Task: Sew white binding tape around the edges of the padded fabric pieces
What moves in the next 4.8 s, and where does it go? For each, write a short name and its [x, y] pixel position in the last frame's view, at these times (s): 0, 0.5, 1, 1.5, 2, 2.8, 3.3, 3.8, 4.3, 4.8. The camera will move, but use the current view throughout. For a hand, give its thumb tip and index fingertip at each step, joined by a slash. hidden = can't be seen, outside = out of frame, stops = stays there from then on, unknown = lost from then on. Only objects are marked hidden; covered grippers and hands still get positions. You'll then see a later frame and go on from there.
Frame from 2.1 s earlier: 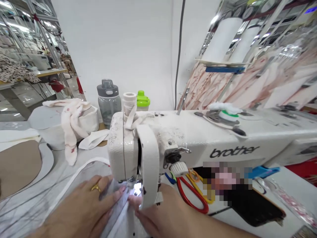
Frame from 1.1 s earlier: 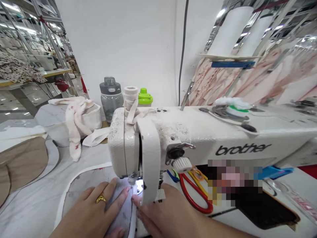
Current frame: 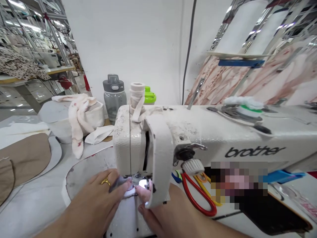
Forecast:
grey padded fabric piece with white binding: [99, 175] [96, 173] [92, 200] [100, 201] [114, 212] [118, 211] [116, 206] [113, 202] [111, 194] [112, 183]
left hand: [114, 191]/[130, 183] [115, 201]/[127, 186] [126, 225]/[132, 189] [109, 199]/[130, 185] [119, 213]/[130, 191] [125, 215]/[129, 189] [117, 200]/[132, 193] [116, 231]/[128, 202] [101, 224]/[125, 200] [100, 210]/[123, 193]
right hand: [141, 207]/[147, 214] [141, 206]/[138, 195] [141, 205]/[141, 201] [141, 208]/[139, 203] [147, 204]/[145, 204] [151, 199]/[152, 207] [146, 200]/[148, 202] [144, 202]/[146, 198] [143, 209]/[145, 203] [143, 209]/[147, 211]

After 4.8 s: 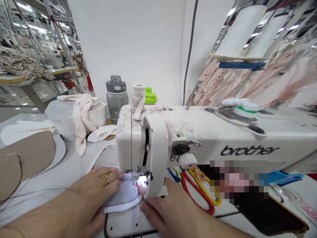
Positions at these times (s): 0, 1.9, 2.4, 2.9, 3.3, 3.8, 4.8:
grey padded fabric piece with white binding: [113, 180] [106, 174] [100, 187] [97, 198] [98, 201] [102, 198] [98, 176]
left hand: [101, 205]/[123, 189] [116, 199]/[128, 183] [119, 204]/[129, 184] [115, 206]/[128, 192] [118, 202]/[129, 185] [121, 206]/[129, 181] [121, 189]/[132, 186]
right hand: [142, 205]/[146, 208] [138, 206]/[133, 188] [140, 204]/[139, 195] [139, 209]/[134, 198] [140, 205]/[140, 204] [142, 206]/[139, 200] [140, 206]/[143, 205]

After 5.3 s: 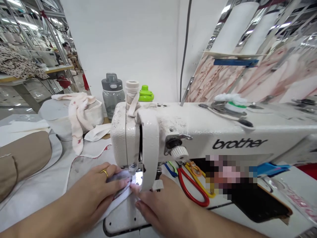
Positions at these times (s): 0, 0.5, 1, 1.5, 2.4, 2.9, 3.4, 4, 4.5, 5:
grey padded fabric piece with white binding: [97, 178] [95, 189] [95, 194] [92, 197] [92, 198] [94, 195] [95, 192] [93, 199] [104, 201] [107, 200]
left hand: [115, 188]/[130, 185] [117, 191]/[131, 181] [118, 194]/[132, 183] [120, 198]/[131, 183] [117, 196]/[130, 185] [114, 202]/[133, 191] [115, 201]/[133, 190] [121, 197]/[131, 185] [118, 203]/[129, 186] [119, 194]/[129, 178]
right hand: [137, 202]/[132, 188] [139, 197]/[145, 201] [139, 196]/[144, 199] [140, 197]/[143, 200] [141, 197]/[145, 199] [139, 210]/[137, 203] [138, 212]/[137, 203] [141, 195]/[147, 200] [140, 197]/[145, 202] [141, 197]/[141, 196]

